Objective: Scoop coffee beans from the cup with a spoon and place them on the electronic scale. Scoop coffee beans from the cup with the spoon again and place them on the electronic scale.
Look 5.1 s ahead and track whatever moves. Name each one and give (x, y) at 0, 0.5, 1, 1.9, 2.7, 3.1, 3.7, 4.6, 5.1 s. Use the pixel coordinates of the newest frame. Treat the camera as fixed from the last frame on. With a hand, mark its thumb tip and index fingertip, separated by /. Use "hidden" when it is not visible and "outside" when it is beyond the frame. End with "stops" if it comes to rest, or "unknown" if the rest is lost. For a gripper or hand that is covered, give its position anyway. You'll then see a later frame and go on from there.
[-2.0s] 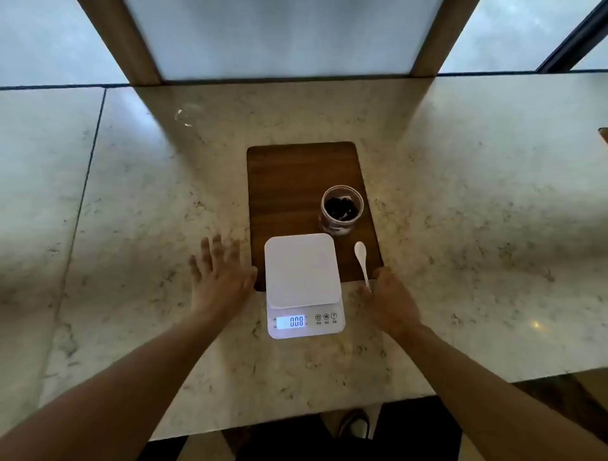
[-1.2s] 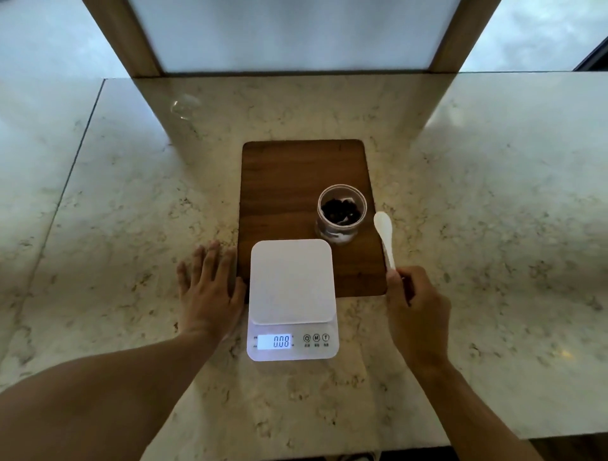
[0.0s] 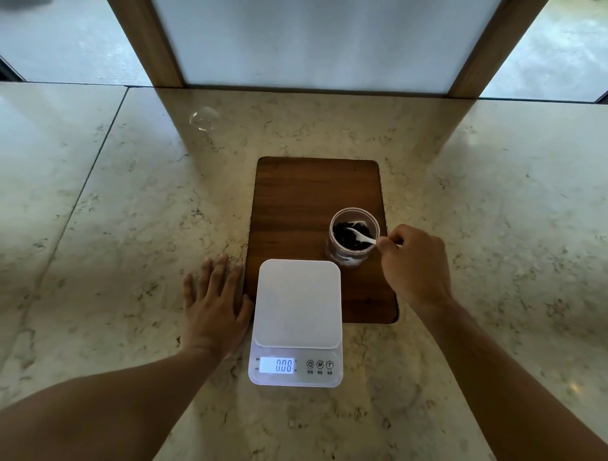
white plastic spoon: (365, 239) (368, 234) (362, 241) (361, 242) (367, 237) (343, 271) (323, 306) (340, 265) (371, 230)
spoonful of coffee beans: hidden hidden hidden hidden (347, 226) (320, 261) (301, 300) stops
right hand: (383, 236)/(382, 248) (386, 232)/(389, 242) (379, 235)/(382, 255) (379, 238)/(374, 256) (392, 239)/(384, 255) (370, 269)/(366, 287) (345, 305)/(345, 322) (366, 275)/(367, 289) (384, 231)/(388, 241)

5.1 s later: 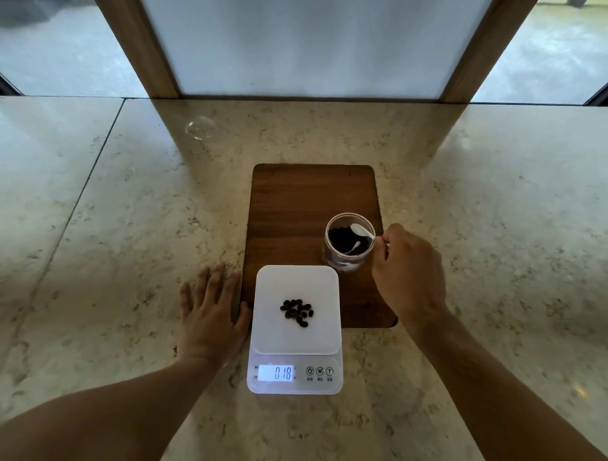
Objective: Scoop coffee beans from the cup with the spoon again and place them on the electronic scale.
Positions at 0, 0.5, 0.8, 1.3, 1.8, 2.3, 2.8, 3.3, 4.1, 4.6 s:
white plastic spoon: (368, 234) (359, 245) (357, 244) (356, 246) (357, 245) (358, 244) (362, 245) (351, 253) (327, 303) (330, 289)
spoonful of coffee beans: hidden hidden hidden hidden hidden (339, 233) (342, 233) (329, 240) (307, 296) (310, 302)
right hand: (381, 235)/(385, 245) (372, 238)/(376, 248) (373, 240)/(371, 259) (370, 241)/(372, 268) (375, 244)/(372, 261) (377, 243)/(372, 262) (382, 246)/(375, 261) (375, 253)/(370, 270) (349, 304)/(353, 318) (358, 298)/(358, 310)

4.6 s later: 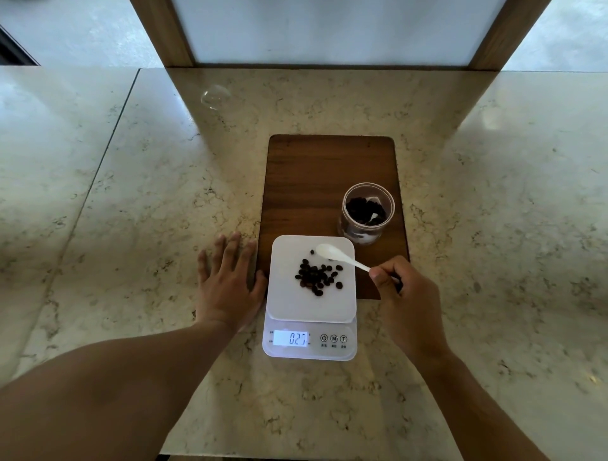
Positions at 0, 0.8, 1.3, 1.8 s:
white plastic spoon: (347, 259) (383, 279) stops
right hand: (375, 269)/(375, 281) (391, 301)/(394, 307) (381, 305)/(384, 317) (379, 305)/(384, 316)

